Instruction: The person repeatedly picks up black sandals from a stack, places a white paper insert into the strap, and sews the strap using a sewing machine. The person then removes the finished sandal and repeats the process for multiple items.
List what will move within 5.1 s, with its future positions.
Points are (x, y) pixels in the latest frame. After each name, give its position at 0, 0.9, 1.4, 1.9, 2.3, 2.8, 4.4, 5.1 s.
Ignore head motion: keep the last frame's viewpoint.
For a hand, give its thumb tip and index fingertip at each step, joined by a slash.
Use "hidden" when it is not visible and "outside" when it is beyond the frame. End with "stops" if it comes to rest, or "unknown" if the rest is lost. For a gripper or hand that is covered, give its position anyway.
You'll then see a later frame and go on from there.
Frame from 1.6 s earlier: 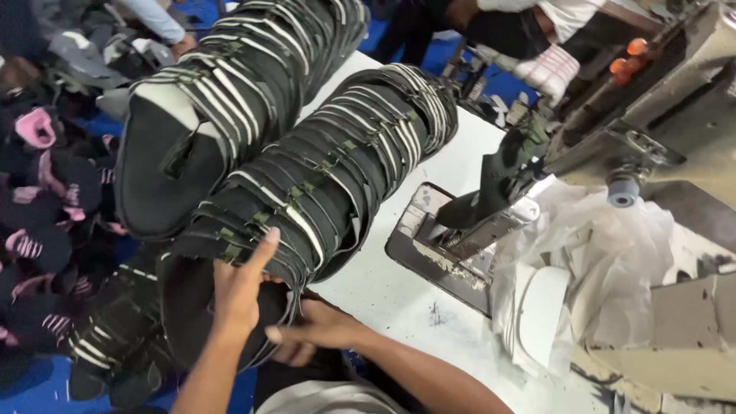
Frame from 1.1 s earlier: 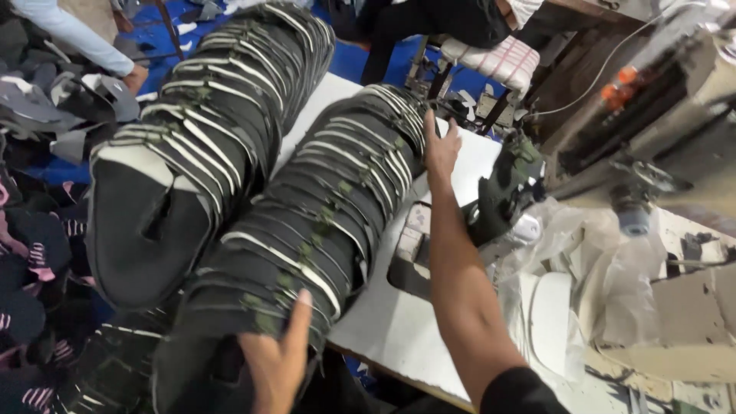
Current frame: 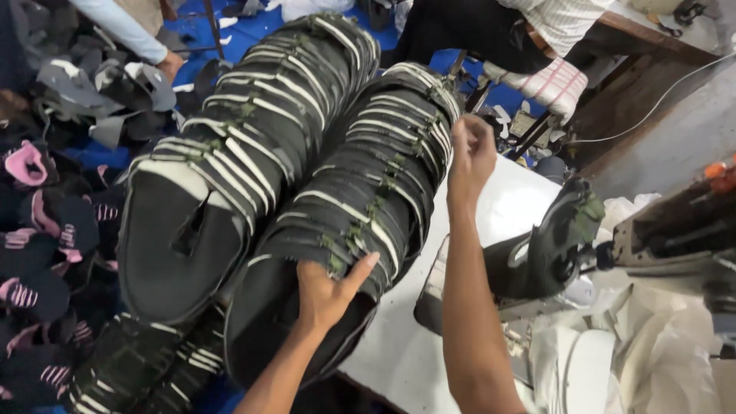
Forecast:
stack of black shoe uppers: (351, 213) (372, 240) (368, 281) (307, 274) stops
black shoe upper with green strap: (293, 316) (299, 285) outside outside outside outside outside hidden
left hand: (372, 255)/(353, 232) (313, 288)/(327, 294) outside outside outside outside outside (240, 183)/(225, 190)
right hand: (458, 125)/(460, 121) (365, 234)/(364, 204) (381, 239)/(389, 197) (463, 289)/(466, 279) (461, 304)/(463, 294) (467, 304)/(472, 299) (398, 400)/(410, 356) (317, 303)/(350, 275)

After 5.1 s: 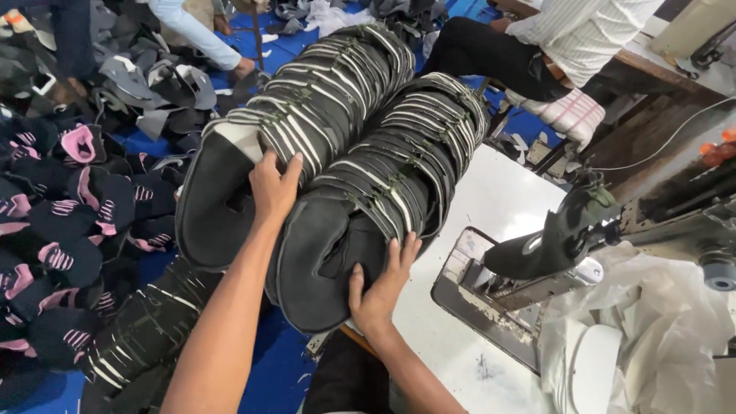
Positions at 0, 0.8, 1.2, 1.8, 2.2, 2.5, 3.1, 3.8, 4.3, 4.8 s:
black shoe upper with green strap: (221, 195) (221, 195) (243, 206) (214, 203) (454, 204) (500, 272) (412, 267) (409, 246) (414, 247) (414, 257)
left hand: (300, 156)/(284, 162) (254, 148)/(250, 114) (255, 141)/(257, 134) (199, 121)/(210, 116) (310, 139)/(302, 149) (477, 346)/(471, 337) (378, 311)/(394, 304) (394, 312)/(394, 305) (402, 319)/(401, 308) (377, 299)/(378, 290)
right hand: (360, 265)/(396, 238) (339, 244)/(353, 208) (284, 192)/(281, 146) (274, 189)/(282, 132) (528, 359)/(477, 320) (508, 302)/(508, 292) (516, 330)/(537, 323) (524, 342)/(575, 338) (571, 357)/(562, 331) (528, 331)/(544, 324)

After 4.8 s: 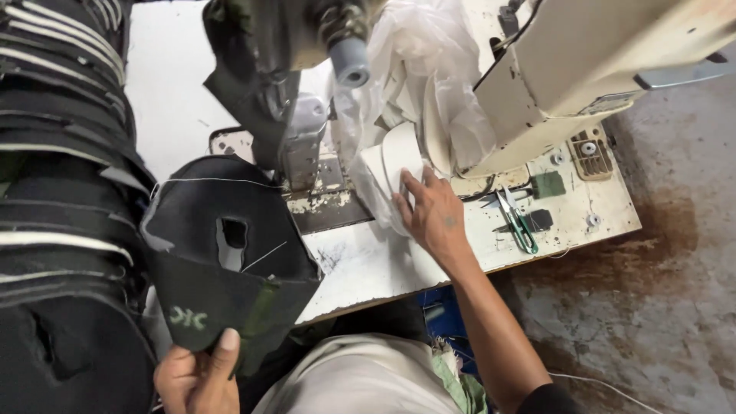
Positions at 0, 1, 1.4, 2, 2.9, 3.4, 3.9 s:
black shoe upper with green strap: (228, 259) (221, 264) (209, 262) (195, 273) (206, 257) (236, 254) (272, 197)
white paper insert: (403, 159) (403, 159) (421, 166) (268, 240) (233, 245) hidden hidden
left hand: (234, 335)/(229, 321) (220, 327)/(216, 305) (201, 318)/(206, 308) (202, 321)/(200, 297) (216, 295)/(176, 299) (222, 250)/(193, 208) (265, 182)/(238, 147)
right hand: (397, 196)/(406, 174) (418, 196)/(408, 184) (408, 199)/(436, 143) (295, 252)/(289, 232) (266, 297)/(265, 274) (281, 273)/(263, 220) (332, 227)/(307, 171)

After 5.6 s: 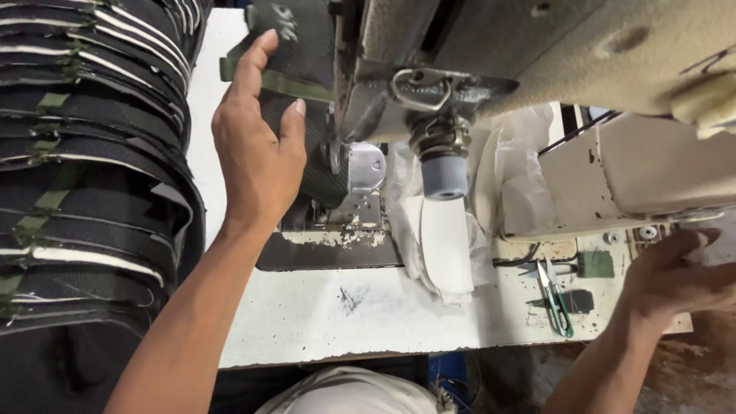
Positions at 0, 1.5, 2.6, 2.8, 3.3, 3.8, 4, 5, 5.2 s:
black shoe upper with green strap: (297, 103) (280, 148) stops
black shoe upper with green strap: hidden outside (228, 342) (253, 315) (169, 355) (248, 279) (257, 270) (230, 254) (233, 256)
white paper insert: (446, 245) (446, 245) (446, 245) (446, 245) (446, 245) (446, 245) (419, 228) (335, 291) (243, 266)
left hand: (300, 106)/(272, 39) outside outside (261, 408)/(258, 396) outside (245, 337)/(228, 337) (261, 345)/(246, 338) (210, 317)/(206, 292) (217, 318)/(214, 289)
right hand: (700, 236)/(725, 225) (455, 255)/(481, 224) (419, 255)/(448, 216) (434, 248)/(437, 223) (446, 230)/(442, 212) (399, 272)/(423, 231) (415, 266)/(429, 230) (362, 285)/(368, 274) (289, 265)/(290, 254)

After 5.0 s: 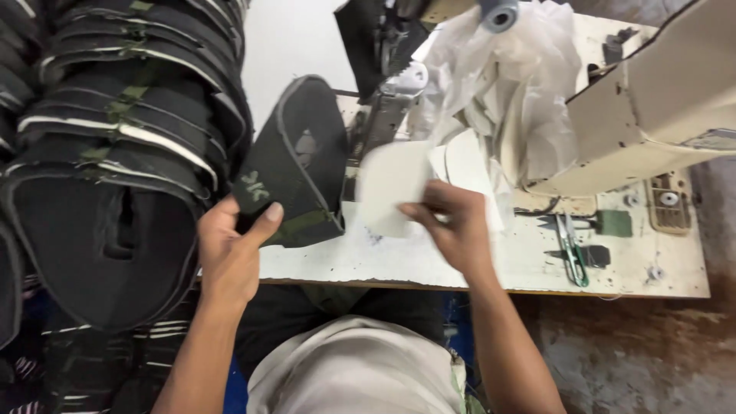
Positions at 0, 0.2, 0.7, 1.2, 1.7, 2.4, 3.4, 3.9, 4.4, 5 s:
black shoe upper with green strap: (368, 46) (368, 46) (368, 46) (368, 46) (368, 46) (368, 46) outside hidden hidden hidden
black shoe upper with green strap: (293, 167) (293, 168) (301, 164) (338, 156) (366, 122) (358, 47) (382, 39) (361, 64) stops
white paper insert: (393, 187) (318, 154) (315, 154) hidden hidden hidden hidden hidden hidden hidden
left hand: (279, 208)/(276, 189) (286, 209)/(283, 188) (303, 197)/(284, 184) (348, 135)/(343, 97) (366, 74)/(359, 51) (358, 68)/(352, 3) (372, 40)/outside (119, 177)/(91, 159) (18, 237)/(10, 232) outside
right hand: (407, 202)/(413, 195) (345, 178)/(346, 170) (339, 217)/(333, 197) (372, 189)/(369, 134) (389, 170)/(407, 136) (393, 113)/(425, 110) (490, 8)/outside (464, 207)/(486, 164) (476, 207)/(506, 157) (476, 203)/(511, 173)

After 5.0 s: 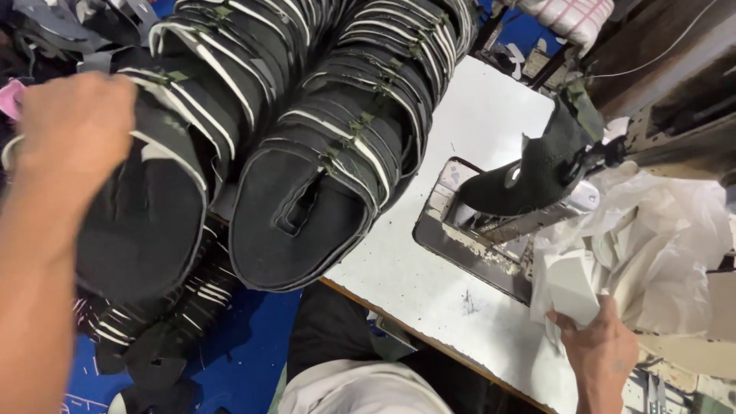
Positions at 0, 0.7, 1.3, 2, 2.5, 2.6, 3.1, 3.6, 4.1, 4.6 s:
black shoe upper with green strap: (127, 213) (436, 291) (415, 223) (410, 207) (485, 220) (494, 219) (507, 194) (526, 153) (556, 131) (581, 124)
white paper insert: (573, 287) (647, 312) (592, 333) (465, 210) hidden hidden hidden hidden hidden hidden
left hand: (102, 100)/(104, 97) (389, 339)/(386, 318) (409, 284)/(398, 254) (410, 234)/(405, 214) (506, 207)/(513, 164) (520, 209)/(523, 165) (527, 173)/(521, 116) (535, 175)/(543, 144) (556, 148)/(568, 110) (574, 141)/(582, 97)
right hand: (552, 316)/(599, 305) (615, 325)/(620, 316) (557, 341)/(563, 330) (442, 261)/(436, 245) (487, 265)/(507, 222) (504, 271)/(523, 225) (517, 244)/(543, 226) (539, 217)/(567, 215) (633, 192)/(639, 193) (627, 215)/(632, 218)

